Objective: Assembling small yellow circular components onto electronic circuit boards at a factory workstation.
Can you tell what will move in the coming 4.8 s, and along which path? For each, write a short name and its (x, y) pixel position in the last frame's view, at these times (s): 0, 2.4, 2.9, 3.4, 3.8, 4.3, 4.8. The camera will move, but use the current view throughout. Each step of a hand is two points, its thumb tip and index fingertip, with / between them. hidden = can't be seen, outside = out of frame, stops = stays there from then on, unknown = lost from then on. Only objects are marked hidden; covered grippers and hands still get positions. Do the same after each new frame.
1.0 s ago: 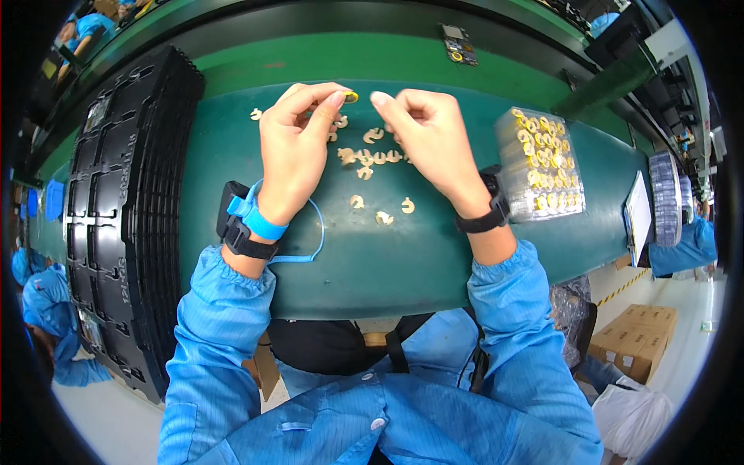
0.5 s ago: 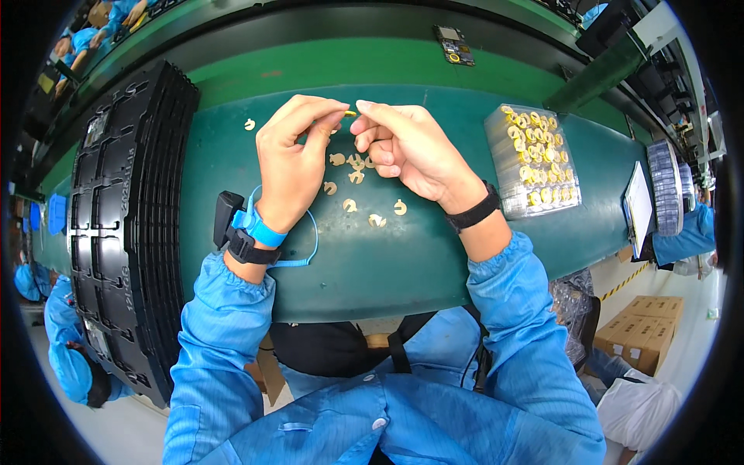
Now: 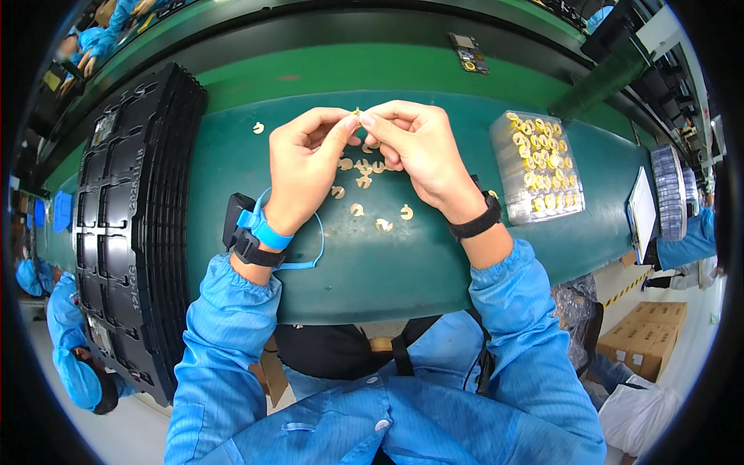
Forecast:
yellow-rimmed coin cell: (356, 113) (360, 84) (423, 66) (409, 78) (359, 129) stops
circuit board: hidden hidden (368, 97) (371, 98) (383, 106) (385, 109) (380, 102)
left hand: (355, 125)/(358, 119) (127, 331)/(89, 239) (355, 89)/(351, 71) (344, 120)/(359, 111) (345, 121)/(364, 114) (349, 123)/(370, 114) (354, 130)/(365, 111)
right hand: (369, 121)/(361, 125) (343, 131)/(359, 123) (388, 105)/(422, 77) (409, 91)/(417, 82) (370, 131)/(368, 134) (371, 132)/(372, 138) (368, 130)/(375, 137)

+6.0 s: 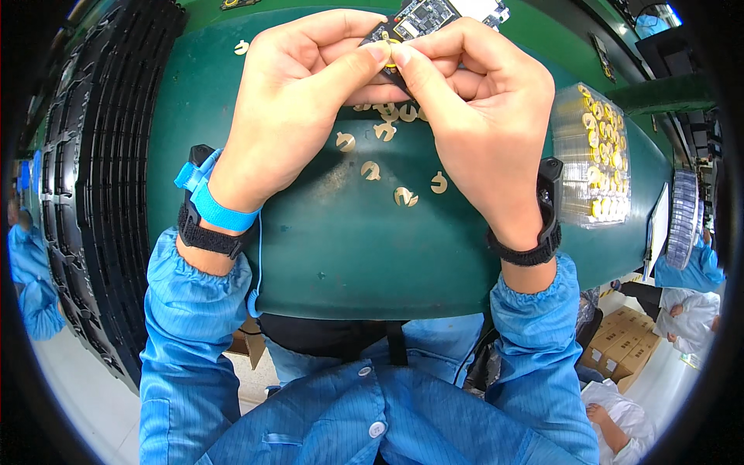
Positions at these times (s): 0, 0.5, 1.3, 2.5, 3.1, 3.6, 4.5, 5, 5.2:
yellow-rimmed coin cell: (391, 56) (393, 48) (425, 5) outside stops
circuit board: (432, 21) (436, 16) outside (585, 52) stops
yellow-rimmed coin cell: (518, 156) (518, 156) (518, 156) hidden (396, 51) (396, 57) (396, 42) (395, 55) (404, 47)
right hand: (411, 62)/(411, 59) (421, 48)/(428, 59) outside/(463, 19) (435, 83)/(427, 73) (411, 59)/(410, 53) (411, 72)/(410, 66) (413, 50)/(413, 64) (417, 70)/(413, 48) (413, 59)/(411, 53)

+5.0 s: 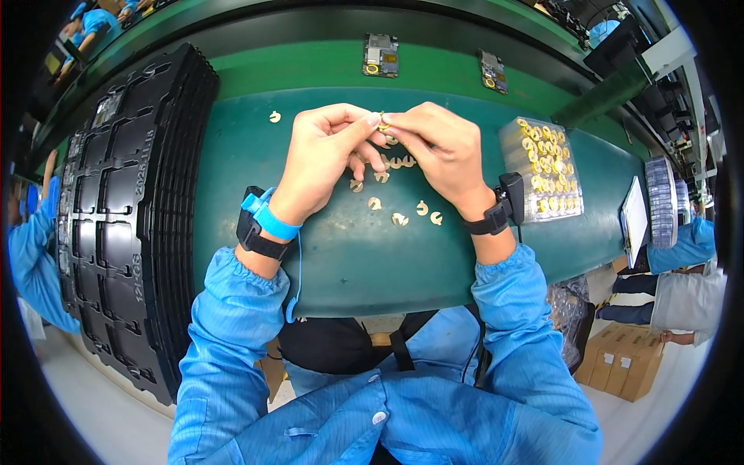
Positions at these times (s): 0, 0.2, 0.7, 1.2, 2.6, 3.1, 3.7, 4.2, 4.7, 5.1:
yellow-rimmed coin cell: (382, 122) (387, 115) (403, 64) (414, 32) (471, 35) outside (437, 92) (460, 129) (457, 28) (477, 54)
circuit board: (381, 56) (381, 56) (393, 54) (362, 62) (427, 58) (479, 64) (541, 80) stops
circuit board: hidden hidden hidden hidden (209, 56) (209, 56) hidden hidden (402, 60) (435, 64)
left hand: (375, 119)/(384, 128) (382, 123)/(389, 125) (376, 124)/(380, 112) (369, 92)/(374, 102) (371, 122)/(365, 103) (358, 121)/(365, 120) (218, 19)/(219, 15) (250, 60)/(236, 48) (405, 35)/(363, 30) (411, 104)/(414, 99)
right hand: (398, 133)/(394, 120) (395, 126)/(393, 121) (400, 68)/(415, 39) (401, 64)/(426, 37) (443, 63)/(471, 45) (381, 43)/(398, 2) (426, 135)/(441, 97) (445, 192)/(459, 137) (408, 89)/(452, 47) (435, 97)/(467, 69)

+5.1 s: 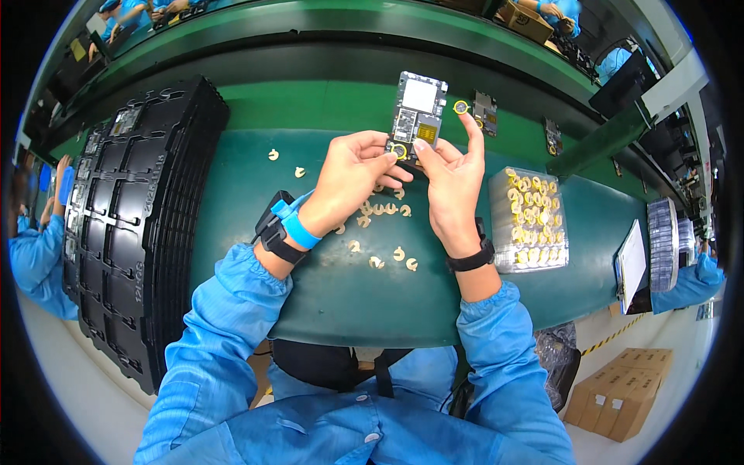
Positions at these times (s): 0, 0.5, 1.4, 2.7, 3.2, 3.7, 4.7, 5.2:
yellow-rimmed coin cell: (462, 107) (451, 108) (434, 106) (411, 111) (422, 105) (438, 114) (370, 170) (369, 172)
circuit board: (416, 119) (383, 109) (471, 117) stops
circuit board: (126, 120) (126, 120) hidden hidden (359, 143) (389, 141) stops
left hand: (396, 155)/(402, 147) (370, 123)/(372, 128) (159, 101)/(160, 98) (93, 120)/(92, 112) (361, 139)/(354, 123) (360, 169)/(374, 164) stops
right hand: (420, 148)/(457, 118) (413, 155)/(457, 114) (413, 151)/(445, 112) (387, 161)/(416, 116) (386, 159)/(423, 113) (415, 147)/(437, 125) (381, 174)/(379, 171) (381, 174)/(382, 175)

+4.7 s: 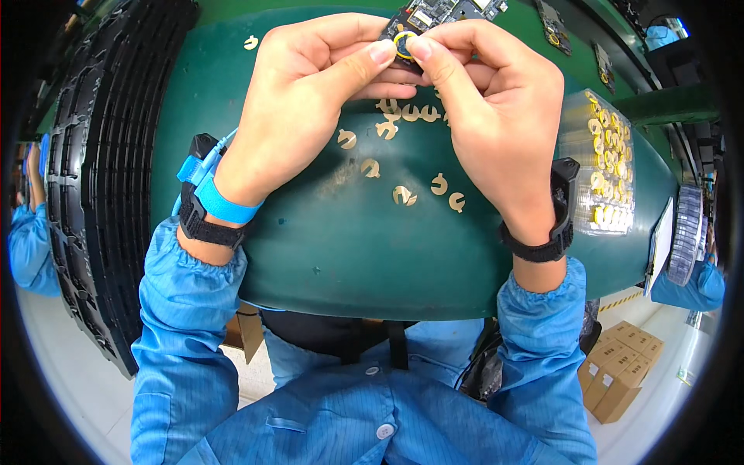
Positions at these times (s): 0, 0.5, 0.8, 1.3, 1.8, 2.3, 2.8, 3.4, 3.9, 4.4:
yellow-rimmed coin cell: (406, 45) (404, 47) (404, 48) (405, 44) (400, 48) (388, 37) (386, 37) (386, 38) (376, 37) (378, 36)
circuit board: (439, 16) (435, 22) (416, 32) (408, 47) (405, 56) (402, 45) (412, 28) (408, 33) (410, 9) (413, 5)
left hand: (388, 47)/(413, 34) (388, 45)/(411, 35) (392, 47)/(410, 37) (385, 41)/(408, 28) (394, 38)/(421, 34) (375, 28)/(403, 21) (359, 27)/(389, 20) (364, 36)/(386, 21) (371, 38)/(388, 27) (368, 32)/(391, 23)
right hand: (425, 53)/(421, 48) (431, 46)/(431, 49) (429, 63)/(429, 56) (432, 65)/(430, 55) (439, 67)/(435, 54) (437, 67)/(429, 53) (426, 66)/(418, 50) (429, 61)/(418, 43) (426, 68)/(397, 36) (430, 62)/(404, 37)

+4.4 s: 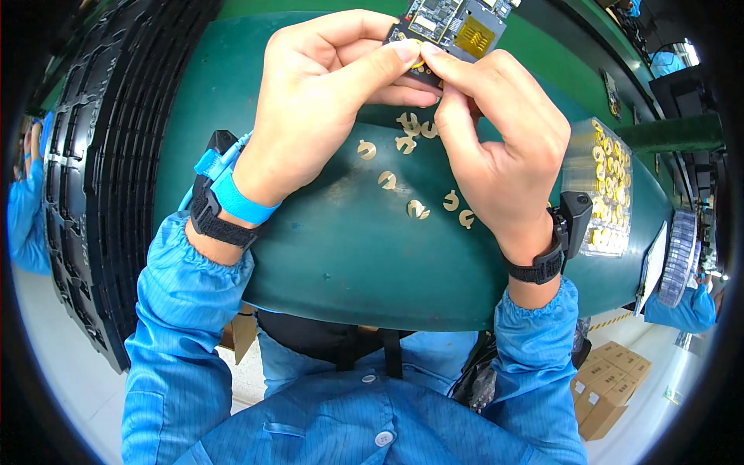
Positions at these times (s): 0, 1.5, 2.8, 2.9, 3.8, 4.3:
yellow-rimmed coin cell: (415, 55) (406, 43) (477, 12) (480, 12) (516, 29) (516, 29)
circuit board: (451, 29) outside outside outside (520, 17) (520, 17)
left hand: (402, 49)/(422, 42) (407, 38)/(419, 34) (388, 39)/(396, 42) (390, 37)/(399, 41) (369, 70)/(382, 53) (325, 295)/(332, 270)
right hand: (456, 84)/(437, 58) (453, 69)/(485, 46) (511, 15)/(523, 11) (521, 19)/(534, 16) (523, 219)/(529, 194) (531, 233)/(531, 209)

